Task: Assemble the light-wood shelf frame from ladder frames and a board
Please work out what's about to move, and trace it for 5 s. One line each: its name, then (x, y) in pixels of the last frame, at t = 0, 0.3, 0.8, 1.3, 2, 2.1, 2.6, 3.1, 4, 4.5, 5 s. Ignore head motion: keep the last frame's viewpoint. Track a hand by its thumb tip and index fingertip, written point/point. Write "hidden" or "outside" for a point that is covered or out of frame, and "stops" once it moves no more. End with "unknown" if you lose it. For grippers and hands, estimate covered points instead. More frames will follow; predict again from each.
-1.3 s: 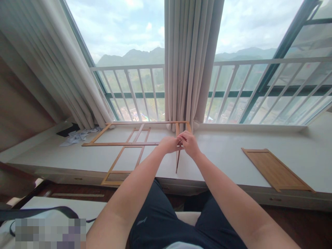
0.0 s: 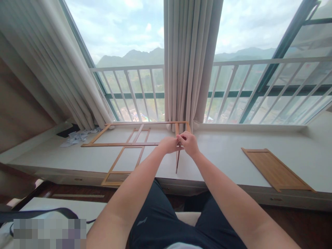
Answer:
small metal hex key: (179, 139) (180, 139) (180, 139) (182, 133) (177, 118) stops
right hand: (177, 135)/(178, 141) (178, 137)/(177, 140) (178, 137)/(177, 139) (182, 129)/(180, 132) (177, 116)/(176, 120) stops

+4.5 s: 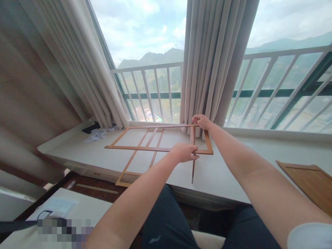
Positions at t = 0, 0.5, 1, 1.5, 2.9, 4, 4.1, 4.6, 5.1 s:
left hand: (199, 157)/(193, 154) (201, 158)/(196, 155) (205, 159)/(200, 155) stops
right hand: (193, 120)/(193, 123) (195, 118)/(196, 124) (198, 118)/(199, 120) (197, 120)/(197, 124) (199, 120)/(200, 124) unknown

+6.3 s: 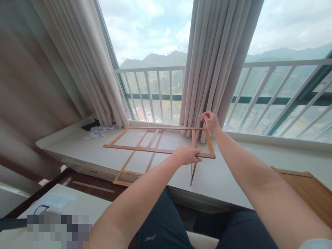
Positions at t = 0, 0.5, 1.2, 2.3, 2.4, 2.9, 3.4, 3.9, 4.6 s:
light-wood ladder frame: (154, 138) (155, 141) (181, 116) (194, 114) (199, 115) (192, 129) (206, 131) (202, 135) (198, 134)
wooden shelf board: (193, 160) (190, 157) (195, 140) (224, 144) (221, 149) (213, 180) (205, 186) (208, 185) (212, 171)
small metal hex key: (201, 116) (223, 157) (213, 192) (276, 191) (279, 194) hidden hidden hidden hidden
left hand: (202, 161)/(196, 157) (194, 157)/(187, 153) (183, 127)/(180, 125) (199, 115)/(196, 116) (205, 119)/(201, 120) (234, 136)/(223, 140) (234, 152)/(222, 153) (228, 149)/(218, 153) (217, 141)/(215, 140)
right hand: (201, 114)/(202, 116) (227, 151)/(227, 154) (214, 179)/(213, 184) (280, 181)/(276, 181) (281, 182)/(278, 181) (259, 155)/(264, 143) (237, 153)/(236, 156) (231, 149)/(232, 153) (226, 145)/(227, 147)

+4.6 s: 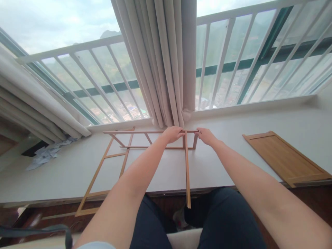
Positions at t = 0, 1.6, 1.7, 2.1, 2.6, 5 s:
wooden shelf board: (187, 166) (186, 152) (186, 152) (184, 150) (183, 147) (197, 139)
light-wood ladder frame: (110, 166) (101, 180) (100, 179) (97, 186) (81, 196) outside
left hand: (185, 133)/(184, 131) (100, 218)/(99, 220) (100, 218)/(99, 221) (96, 223)/(97, 227) (72, 237)/(75, 247) unknown

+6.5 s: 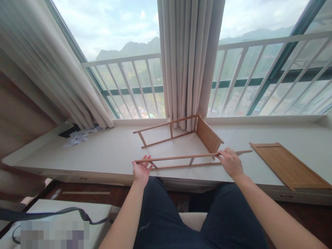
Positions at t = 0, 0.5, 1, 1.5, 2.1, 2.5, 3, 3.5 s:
light-wood ladder frame: (186, 161) (186, 160) (184, 127) (240, 123) (171, 158) (175, 162) (179, 159) (180, 158)
left hand: (133, 161)/(147, 156) (141, 145)/(143, 143) (212, 71)/(204, 65) (191, 143)/(187, 141) (172, 149)/(163, 154) (175, 156)/(169, 159) (182, 156)/(177, 156) (182, 154)/(178, 155)
right hand: (218, 155)/(217, 154) (226, 162)/(227, 161) (217, 161)/(221, 168) (236, 161)/(232, 171) (244, 152)/(249, 150) (230, 137)/(231, 133) (227, 139)/(225, 139) (220, 137)/(221, 142)

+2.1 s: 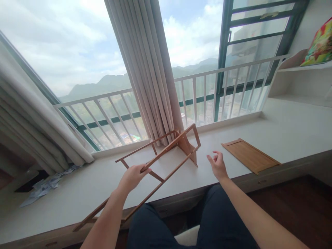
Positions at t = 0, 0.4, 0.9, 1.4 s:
light-wood ladder frame: (151, 177) (158, 181) (164, 177) (165, 175)
left hand: (151, 168)/(144, 176) (157, 175)/(152, 179) (165, 173)/(162, 174) (166, 171)/(162, 173)
right hand: (208, 155)/(213, 152) (198, 145)/(200, 142) (199, 147)/(199, 147) (194, 147)/(197, 150)

